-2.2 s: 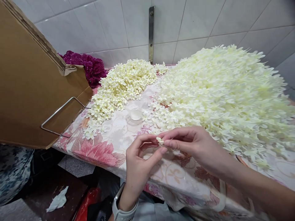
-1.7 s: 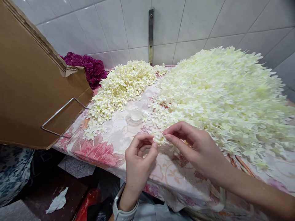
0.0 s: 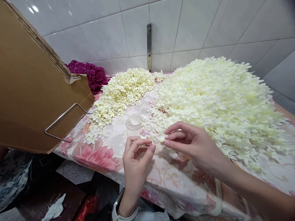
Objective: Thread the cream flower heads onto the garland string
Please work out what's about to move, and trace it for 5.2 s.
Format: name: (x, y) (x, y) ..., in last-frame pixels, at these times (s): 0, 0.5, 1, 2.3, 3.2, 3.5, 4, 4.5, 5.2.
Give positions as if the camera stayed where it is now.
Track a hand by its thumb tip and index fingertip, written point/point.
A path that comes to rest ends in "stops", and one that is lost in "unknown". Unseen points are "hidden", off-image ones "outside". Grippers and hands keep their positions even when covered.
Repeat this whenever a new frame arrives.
cream flower head: (158, 140) (159, 145) (159, 145) (162, 148) (180, 115) (185, 113) (193, 109) (196, 112) (192, 113)
left hand: (153, 144)/(152, 143) (158, 147)/(158, 145) (156, 145)/(157, 145) (157, 147)/(160, 149) (175, 113)/(178, 119) (182, 100)/(184, 95) (192, 111)/(190, 99) (192, 116)/(198, 115) (192, 113)/(192, 115)
right hand: (163, 141)/(166, 137) (162, 146)/(161, 139) (162, 145)/(162, 141) (168, 144)/(164, 142) (190, 117)/(184, 110) (233, 83)/(223, 83) (196, 111)/(194, 106) (193, 117)/(202, 108) (193, 120)/(201, 109)

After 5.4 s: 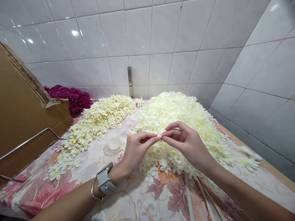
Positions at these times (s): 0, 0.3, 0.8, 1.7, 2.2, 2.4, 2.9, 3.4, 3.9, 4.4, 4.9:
left hand: (160, 137)/(160, 138) (159, 137)/(162, 138) (160, 132)/(159, 138) (156, 138)/(156, 138) (162, 138)/(163, 143) (162, 138)/(161, 144) (161, 137)/(163, 141) (163, 139)/(161, 137) (164, 141)/(163, 142) (166, 140)/(164, 143) (157, 124)/(160, 116)
right hand: (162, 136)/(167, 133) (161, 139)/(168, 133) (161, 139)/(168, 131) (162, 138)/(170, 131) (162, 138)/(165, 134) (177, 124)/(179, 120) (164, 143)/(159, 135) (163, 138)/(165, 134) (163, 140)/(170, 134) (161, 140)/(167, 136) (193, 114)/(191, 104)

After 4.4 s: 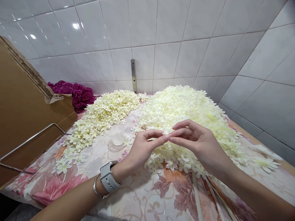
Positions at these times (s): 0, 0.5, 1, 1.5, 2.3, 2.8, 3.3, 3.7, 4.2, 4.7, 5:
cream flower head: hidden hidden hidden hidden hidden (100, 136) (98, 136) (86, 131) (152, 134) (159, 136) (162, 141)
left hand: (173, 137)/(171, 140) (163, 120)/(166, 111) (91, 114)/(95, 114) (106, 137)/(106, 132) (100, 141)/(102, 139) (100, 139)/(103, 133) (100, 140)/(103, 134) (92, 133)/(89, 127) (156, 137)/(150, 120) (156, 134)/(156, 124) (160, 136)/(162, 133)
right hand: (169, 138)/(174, 133) (204, 109)/(202, 98) (198, 118)/(191, 111) (177, 129)/(171, 127) (102, 144)/(103, 141) (108, 143)/(111, 140) unknown

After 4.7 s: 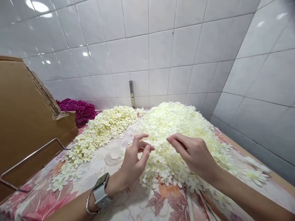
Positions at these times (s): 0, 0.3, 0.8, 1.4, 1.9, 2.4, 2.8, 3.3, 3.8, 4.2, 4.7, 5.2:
cream flower head: (152, 149) (155, 154) (156, 154) (157, 154) (159, 155) (157, 153) (158, 151) (155, 152) (157, 154) stops
left hand: (150, 147)/(149, 138) (153, 149)/(155, 146) (155, 148)/(157, 156) (155, 148)/(158, 154) (158, 150)/(161, 157) (161, 152)/(159, 155) (159, 153)/(157, 155) (157, 150)/(153, 152) (159, 153)/(155, 155) (160, 153)/(156, 155) (163, 156)/(161, 156) (162, 154)/(160, 156)
right hand: (168, 139)/(170, 149) (167, 145)/(159, 142) (165, 146)/(162, 151) (168, 144)/(159, 137) (164, 151)/(155, 143) (161, 154)/(159, 154) (164, 149)/(164, 154) (166, 144)/(167, 137) (166, 148)/(167, 152) (165, 149)/(164, 152) (163, 152)/(163, 156) (161, 152)/(163, 155)

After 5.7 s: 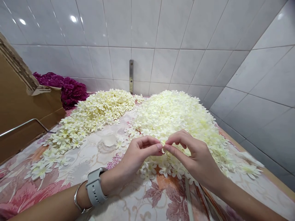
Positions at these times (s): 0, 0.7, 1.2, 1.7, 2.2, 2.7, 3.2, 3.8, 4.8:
right hand: (166, 144)/(167, 148) (167, 143)/(166, 150) (172, 138)/(172, 139) (168, 142)/(167, 149) (168, 143)/(168, 150) (165, 145)/(163, 144) (164, 146)/(166, 152) (165, 145)/(165, 151) (167, 144)/(167, 144)

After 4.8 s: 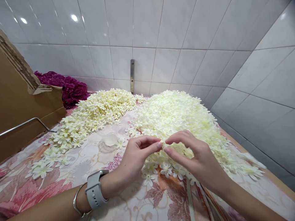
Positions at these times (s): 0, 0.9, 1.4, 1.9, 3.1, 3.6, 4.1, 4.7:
left hand: (166, 144)/(164, 143) (164, 144)/(164, 144) (165, 145)/(165, 145) (166, 146)/(166, 146) (165, 144)/(164, 144) (163, 143)/(164, 146) outside/(5, 120) (70, 152)/(75, 153)
right hand: (169, 144)/(169, 145) (173, 142)/(174, 141) (169, 143)/(170, 148) (168, 146)/(168, 153) (169, 143)/(168, 141) (188, 127)/(183, 118) (185, 130)/(178, 126) (107, 131)/(103, 138)

